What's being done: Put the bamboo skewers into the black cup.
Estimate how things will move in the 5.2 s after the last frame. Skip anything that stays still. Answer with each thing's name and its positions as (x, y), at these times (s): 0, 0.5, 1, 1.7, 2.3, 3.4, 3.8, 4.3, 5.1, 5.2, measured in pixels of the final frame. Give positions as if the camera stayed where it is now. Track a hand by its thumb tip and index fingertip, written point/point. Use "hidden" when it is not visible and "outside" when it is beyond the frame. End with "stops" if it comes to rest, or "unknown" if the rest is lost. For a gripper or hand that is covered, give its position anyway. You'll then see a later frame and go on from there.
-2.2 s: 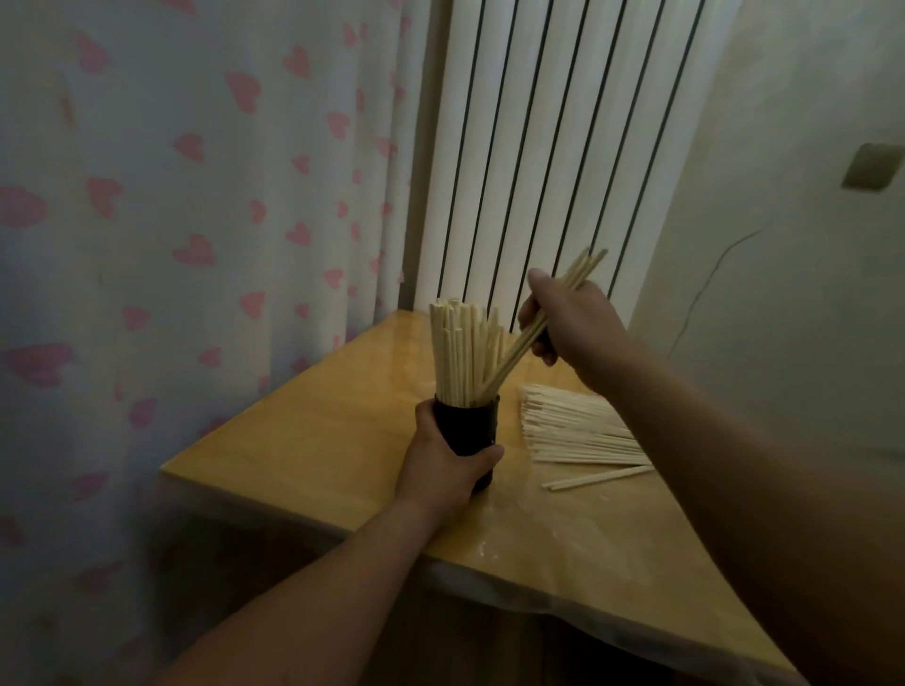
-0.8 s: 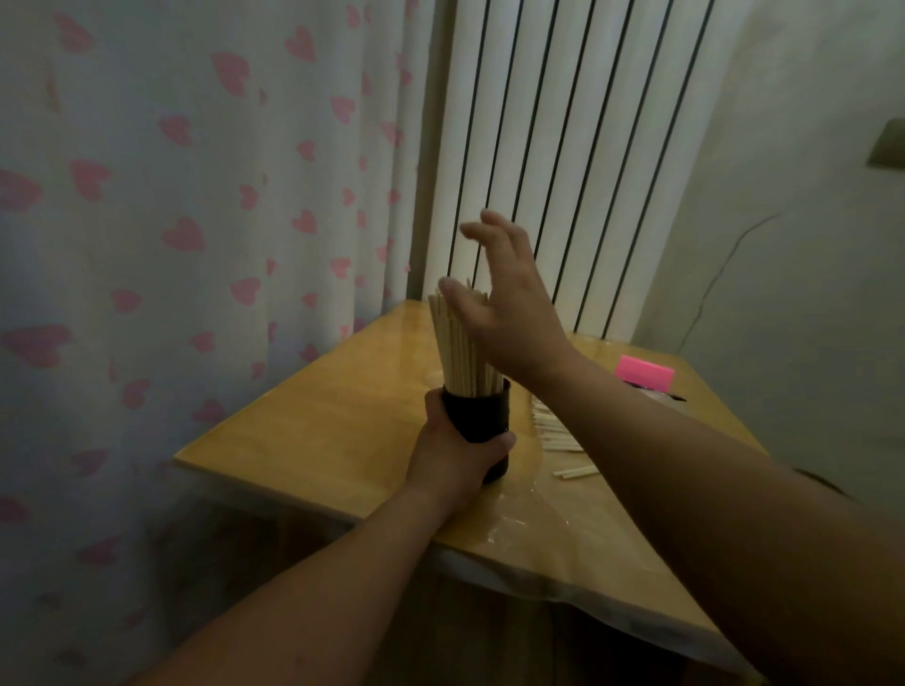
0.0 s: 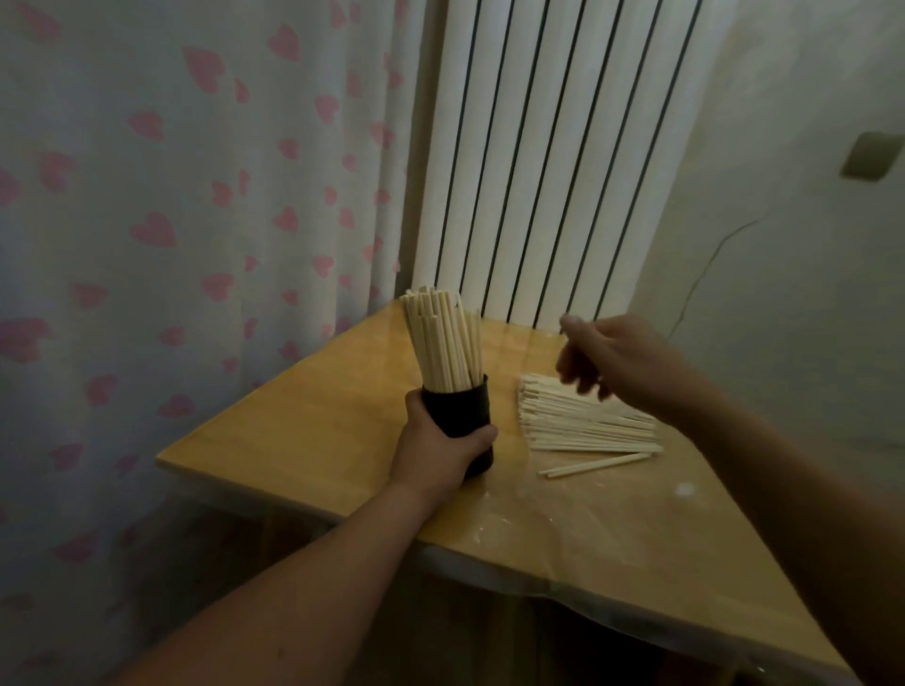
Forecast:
bunch of bamboo skewers: hidden hidden hidden (589, 438) (566, 298) (500, 356) hidden hidden hidden hidden
left hand: (495, 429)/(436, 387) (495, 431)/(435, 386) (497, 436)/(439, 387) (500, 437)/(446, 388) (502, 438)/(446, 387) (507, 443)/(452, 387) (505, 446)/(453, 388) (491, 433)/(437, 387) stops
right hand: (564, 317)/(560, 371) (593, 486)/(580, 440) (581, 460)/(578, 451) (575, 438)/(586, 449) (561, 262)/(547, 297) (492, 284)/(485, 301) (516, 265)/(518, 244) (563, 262)/(530, 305) (595, 460)/(584, 440) (594, 458)/(583, 443)

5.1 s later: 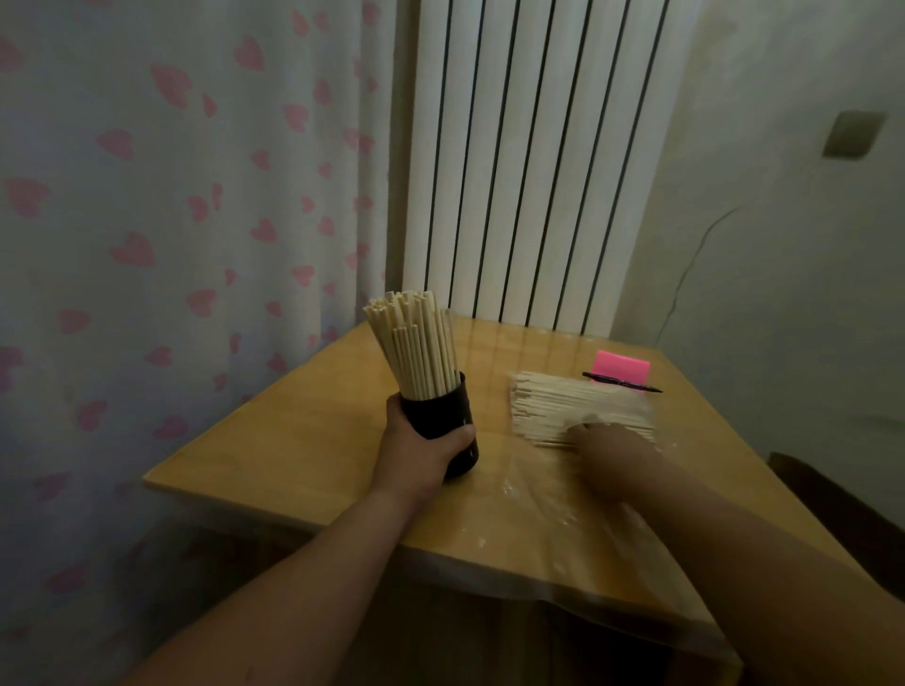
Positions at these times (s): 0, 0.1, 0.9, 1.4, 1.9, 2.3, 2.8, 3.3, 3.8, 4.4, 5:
black cup: (440, 429) (441, 430) (445, 433) (446, 431) (445, 433) (443, 433) (448, 437) (453, 439) (457, 441) (457, 442) (437, 429)
bunch of bamboo skewers: hidden hidden hidden (579, 452) (596, 458) (577, 426) (503, 298) (480, 323) (485, 352) hidden hidden
left hand: (473, 432)/(420, 389) (474, 431)/(421, 389) (477, 437)/(429, 390) (477, 436)/(428, 390) (477, 436)/(429, 390) (475, 435)/(423, 388) (478, 440)/(426, 390) (481, 443)/(435, 390) (484, 450)/(440, 393) (481, 452)/(440, 388) (463, 416)/(414, 390)
right hand: (588, 456)/(577, 436) (588, 454)/(577, 439) (566, 428)/(572, 402) (571, 456)/(570, 437) (586, 477)/(579, 465) (550, 402)/(571, 434) (492, 271)/(489, 294) (470, 288)/(470, 312) (478, 228)/(505, 188) (399, 305)/(433, 296) (520, 329)/(522, 376)

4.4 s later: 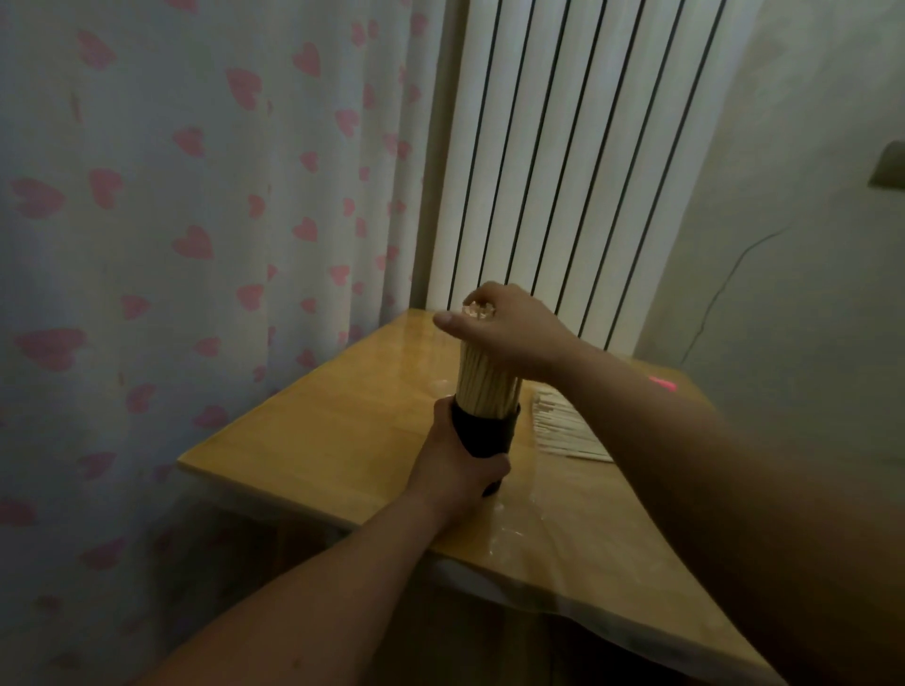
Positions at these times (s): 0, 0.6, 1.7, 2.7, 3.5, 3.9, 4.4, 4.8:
black cup: (482, 450) (463, 435) (467, 439) (469, 440) stops
bunch of bamboo skewers: hidden hidden hidden (610, 476) (608, 396) (547, 292) (529, 303) (501, 297)
left hand: (506, 461)/(468, 395) (490, 424)/(442, 394) (499, 433)/(454, 393) (503, 436)/(456, 395) stops
right hand: (438, 310)/(468, 303) (555, 342)/(553, 389) (588, 465)/(592, 448) (611, 491)/(605, 481) (582, 384)/(595, 409) (535, 263)/(526, 287) (528, 274)/(515, 295) (494, 255)/(484, 275)

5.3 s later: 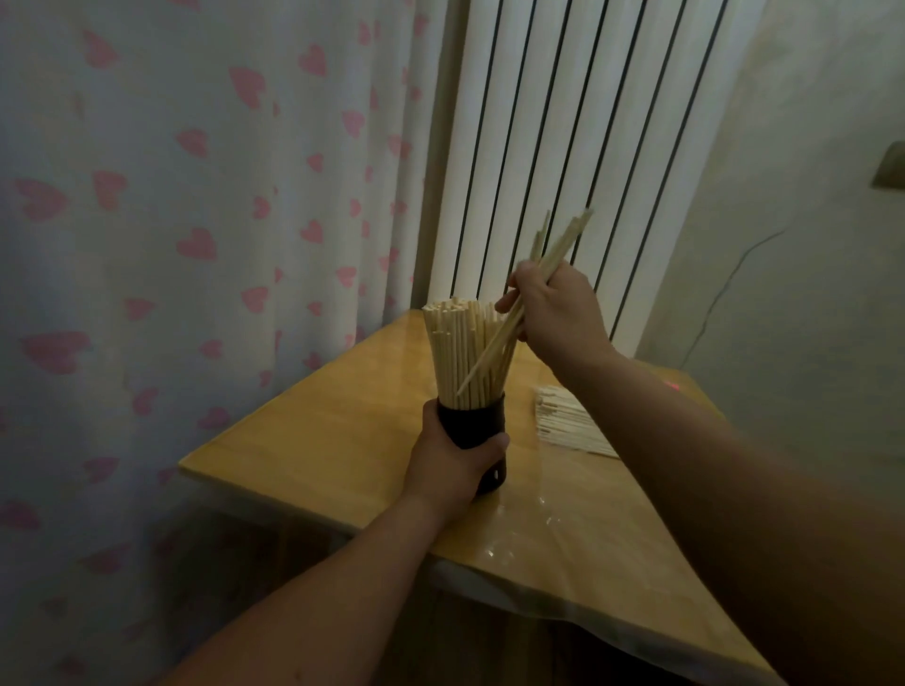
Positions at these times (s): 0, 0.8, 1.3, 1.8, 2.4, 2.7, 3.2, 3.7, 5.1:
bunch of bamboo skewers: (519, 308) (526, 345) hidden hidden hidden hidden hidden hidden hidden
left hand: (505, 440)/(457, 400) (515, 450)/(470, 400) (514, 451)/(471, 401) (514, 450)/(471, 402) (514, 456)/(471, 405) (518, 455)/(474, 406) (522, 450)/(473, 397) (502, 438)/(455, 392) (543, 387)/(454, 295)
right hand: (529, 260)/(509, 280) (512, 309)/(520, 315) (464, 285)/(468, 308) (454, 302)/(463, 305) (460, 304)/(475, 317) (545, 257)/(542, 297) (623, 513)/(599, 472) (593, 478)/(592, 469) (625, 394)/(619, 444)

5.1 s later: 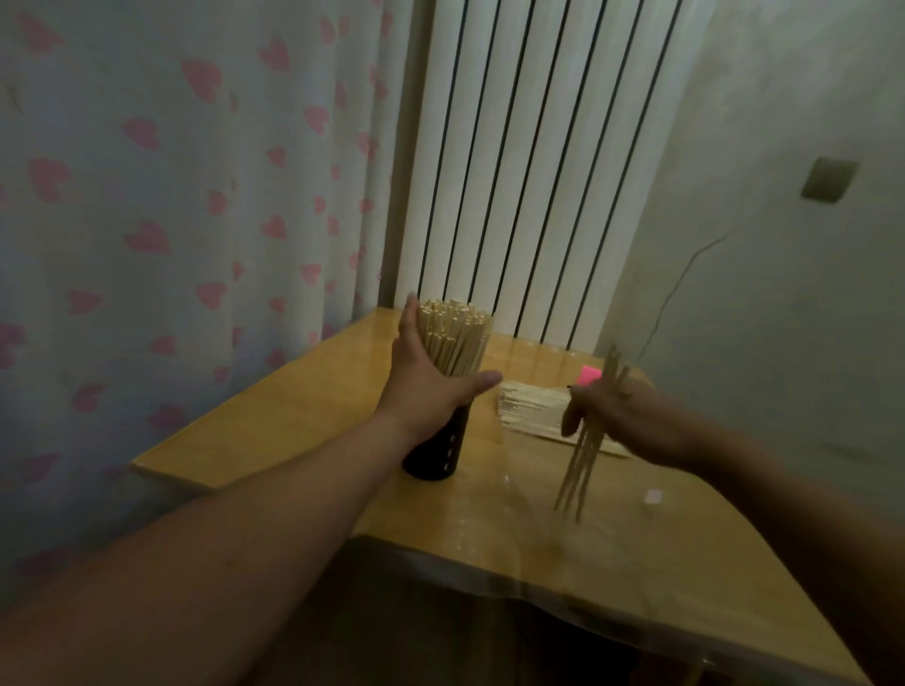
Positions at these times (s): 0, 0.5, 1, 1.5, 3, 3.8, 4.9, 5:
bunch of bamboo skewers: (593, 431) (558, 331) (501, 310) (495, 325) hidden hidden hidden hidden
left hand: (500, 380)/(416, 293) (475, 354)/(446, 307) (474, 349)/(445, 306) (473, 338)/(444, 306) (487, 368)/(447, 326) (479, 351)/(470, 333) (470, 446)/(435, 393) (466, 442)/(429, 389)
right hand: (574, 386)/(569, 433) (556, 292)/(538, 327) (494, 257)/(494, 294) (496, 276)/(493, 308) (416, 295)/(427, 298) (413, 305)/(417, 311) (506, 238)/(493, 254) (529, 316)/(521, 323)

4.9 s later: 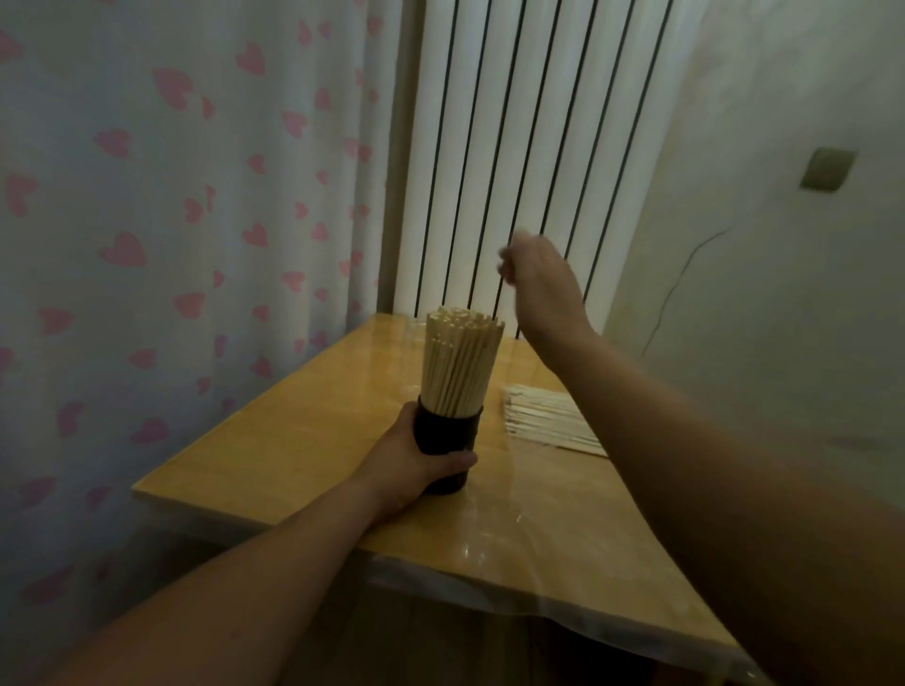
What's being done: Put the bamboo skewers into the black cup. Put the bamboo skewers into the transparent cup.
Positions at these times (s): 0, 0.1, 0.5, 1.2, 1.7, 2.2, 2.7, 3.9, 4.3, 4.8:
black cup: (445, 448) (446, 448) (444, 450) (491, 359) (462, 358) stops
transparent cup: hidden hidden hidden (427, 347) (430, 354) (436, 357) (464, 397) stops
left hand: (479, 457)/(441, 402) (475, 452)/(434, 398) (469, 450)/(440, 401) (448, 373)/(391, 330) (446, 377)/(404, 337) (455, 381)/(413, 342) (490, 426)/(437, 378) (488, 425)/(431, 370) stops
right hand: (509, 243)/(496, 259) (535, 321)/(526, 329) (420, 441)/(450, 389) (481, 356)/(497, 323) (441, 347)/(465, 327) (494, 348)/(514, 337) (602, 497)/(577, 483) (543, 434)/(546, 429) (540, 436)/(544, 430) (549, 443)/(550, 442)

